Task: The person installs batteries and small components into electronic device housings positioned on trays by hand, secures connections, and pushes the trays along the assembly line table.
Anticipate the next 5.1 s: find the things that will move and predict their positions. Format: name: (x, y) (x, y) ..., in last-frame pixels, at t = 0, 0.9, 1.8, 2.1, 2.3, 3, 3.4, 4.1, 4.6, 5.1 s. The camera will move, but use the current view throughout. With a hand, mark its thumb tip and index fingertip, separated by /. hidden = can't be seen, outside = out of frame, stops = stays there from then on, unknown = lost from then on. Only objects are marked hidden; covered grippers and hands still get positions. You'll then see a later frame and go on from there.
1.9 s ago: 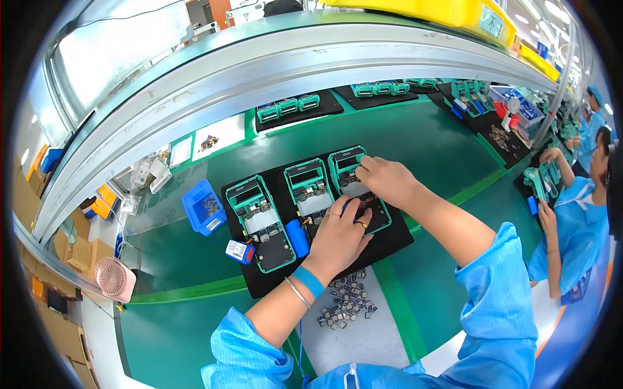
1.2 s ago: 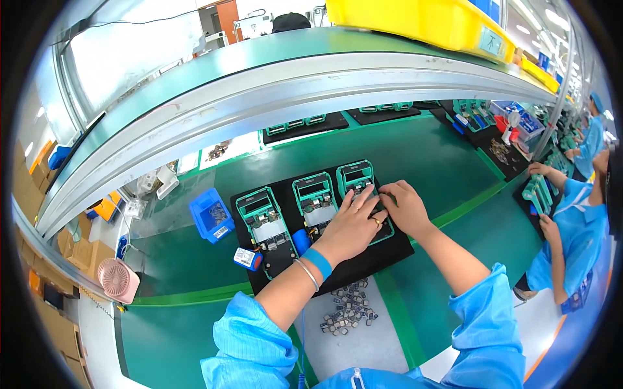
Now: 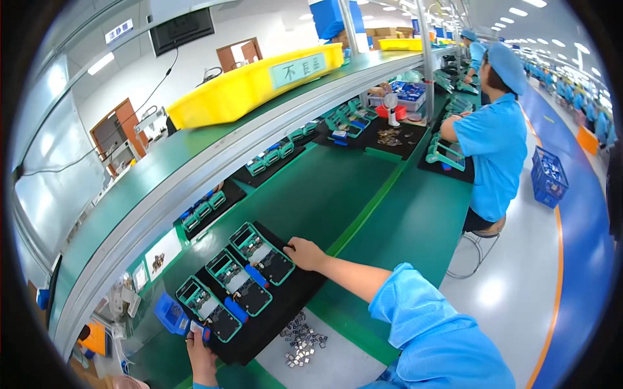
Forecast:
black tray of green housings: (253, 294) (384, 285) (392, 243) (418, 233) stops
small blue plastic bin: (172, 314) (172, 314) (172, 314) (172, 314) (172, 314) (172, 314) (179, 321) (238, 347) (313, 349) (213, 375)
blue battery pack: hidden (244, 328) (244, 328) (244, 328) (248, 329) (238, 327) (233, 341) stops
left hand: (194, 328)/(199, 326) (351, 325)/(320, 308) (334, 339)/(323, 322) (292, 358)/(284, 339) (267, 341)/(254, 328) (248, 323)/(236, 315) (181, 325)/(179, 332) (257, 369)/(251, 374) (298, 371)/(290, 375) outside
right hand: (283, 248)/(289, 247) (423, 237)/(423, 236) (391, 291)/(377, 285) (412, 267)/(399, 261) (368, 316)/(358, 312) (338, 356)/(335, 353) (350, 366)/(346, 364) (349, 365)/(347, 363) (343, 355)/(338, 352) (341, 304)/(338, 304)

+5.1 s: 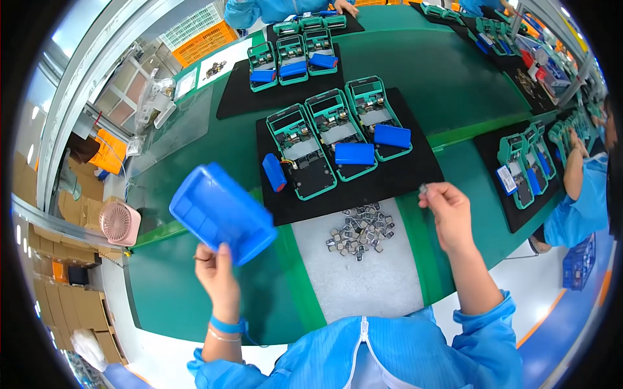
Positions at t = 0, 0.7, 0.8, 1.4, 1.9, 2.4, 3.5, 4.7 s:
black tray of green housings: (348, 156) (348, 156) (348, 156) (349, 149) (353, 147) (343, 145) (346, 159) (356, 176)
small blue plastic bin: (223, 214) (195, 259) stops
small metal component: (422, 190) (431, 162) (429, 163) (419, 160) (419, 159) (417, 157) (430, 176) (434, 192)
left hand: (223, 246)/(220, 251) (326, 250)/(322, 247) (328, 246)/(325, 243) (355, 237)/(360, 228) (342, 215)/(342, 212) (281, 213)/(294, 207) (286, 214)/(275, 210) (221, 103)/(226, 102)
right hand: (426, 191)/(421, 189) (438, 162)/(432, 162) (435, 163)/(429, 163) (423, 161)/(418, 160) (424, 160)/(419, 160) (422, 157)/(417, 157) (434, 175)/(431, 177) (440, 190)/(440, 194)

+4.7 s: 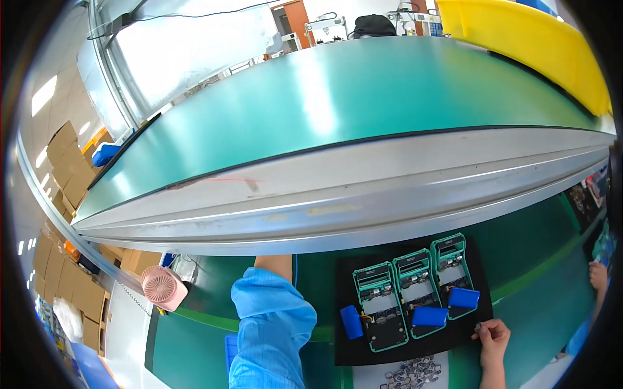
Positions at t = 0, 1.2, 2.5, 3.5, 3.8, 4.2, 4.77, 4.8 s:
blue battery pack: (429, 317) (429, 317) (429, 317) (429, 317) (429, 317) (437, 306) (402, 295) (399, 296)
green device housing: (380, 306) (377, 306) (382, 303) (378, 297) (369, 299) (365, 304) stops
left hand: (296, 199)/(301, 198) (396, 336)/(394, 317) (406, 339)/(404, 318) (390, 331)/(390, 312) (376, 334)/(377, 314) (435, 317)/(442, 290) (393, 280)/(393, 263) (392, 282)/(394, 264)
right hand: (483, 325)/(482, 328) (408, 301)/(407, 300) (412, 297)/(407, 293) (408, 307)/(412, 305) (434, 358)/(437, 352) (433, 357)/(436, 353) (443, 350)/(446, 346) (443, 351)/(446, 347)

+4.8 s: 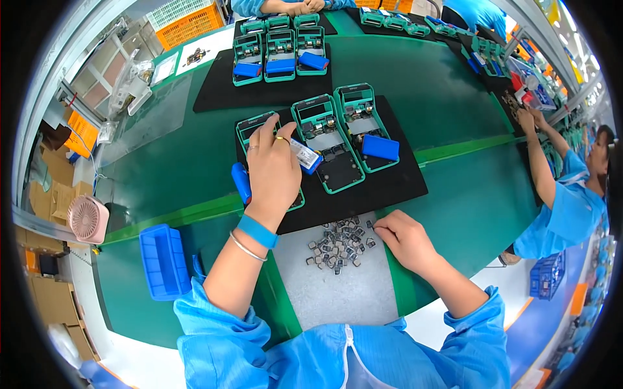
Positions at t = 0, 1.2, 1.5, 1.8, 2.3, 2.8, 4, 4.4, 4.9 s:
blue battery pack: (381, 148) (381, 148) (381, 148) (381, 148) (381, 148) (387, 148) (356, 146) stops
left hand: (296, 145)/(296, 124) (352, 200)/(342, 171) (354, 201)/(344, 173) (353, 201)/(343, 174) (342, 196)/(334, 169) (386, 162)/(387, 132) (393, 189)/(390, 162) (395, 188)/(391, 161) (385, 182)/(384, 157)
right hand: (379, 232)/(380, 227) (354, 153)/(353, 149) (358, 156)/(355, 150) (356, 148)/(351, 142) (369, 205)/(371, 201) (371, 235)/(371, 231) (395, 145)/(393, 139) (396, 140)/(395, 136) (397, 138)/(399, 132)

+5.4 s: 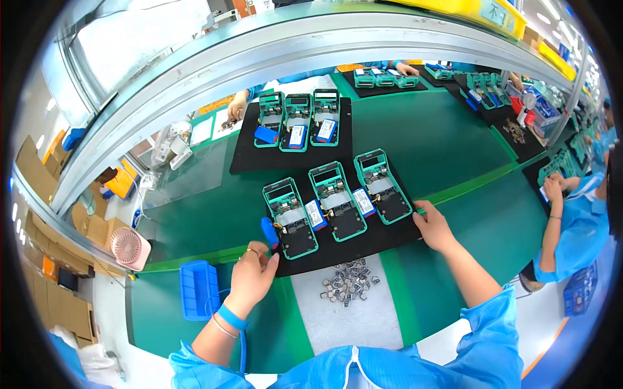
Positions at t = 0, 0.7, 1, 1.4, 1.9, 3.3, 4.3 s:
black tray of green housings: (341, 216) (428, 231) (466, 235) (489, 221) (498, 225) stops
black tray of green housings: (294, 131) (294, 131) (294, 131) (294, 131) (294, 131) (295, 143) (335, 210)
left hand: (279, 258)/(270, 252) (383, 264)/(365, 241) (442, 285)/(420, 257) (447, 320)/(453, 287) (371, 325)/(376, 288) (243, 187)/(235, 188) (293, 259)/(272, 231)
right hand: (413, 215)/(414, 206) (494, 223)/(491, 220) (520, 239)/(520, 236) (482, 256)/(489, 238) (400, 266)/(395, 248) (359, 159)/(363, 146) (382, 279)/(383, 274)

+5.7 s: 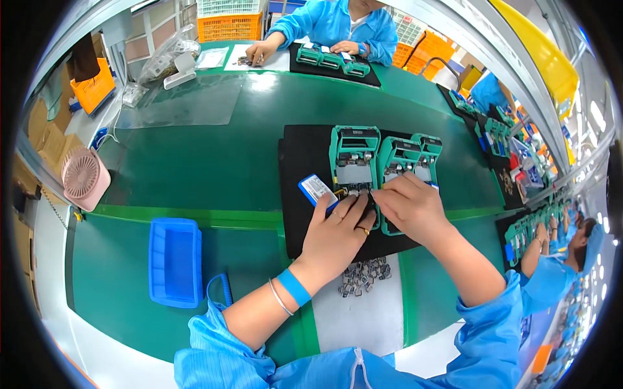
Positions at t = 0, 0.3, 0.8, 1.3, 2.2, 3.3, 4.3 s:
blue battery pack: (399, 96) (399, 96) (399, 96) (399, 96) (416, 199) hidden hidden
left hand: (358, 231)/(371, 213) (364, 233)/(374, 218) (364, 235)/(375, 218) (365, 232)/(374, 218) (406, 226)/(423, 199) (388, 231)/(395, 193) (388, 224)/(392, 189)
right hand: (387, 206)/(384, 197) (378, 190)/(373, 181) (378, 188)/(378, 186) (378, 179)/(379, 175) (388, 271)/(386, 263) (417, 222)/(416, 213) (401, 176)/(402, 170)

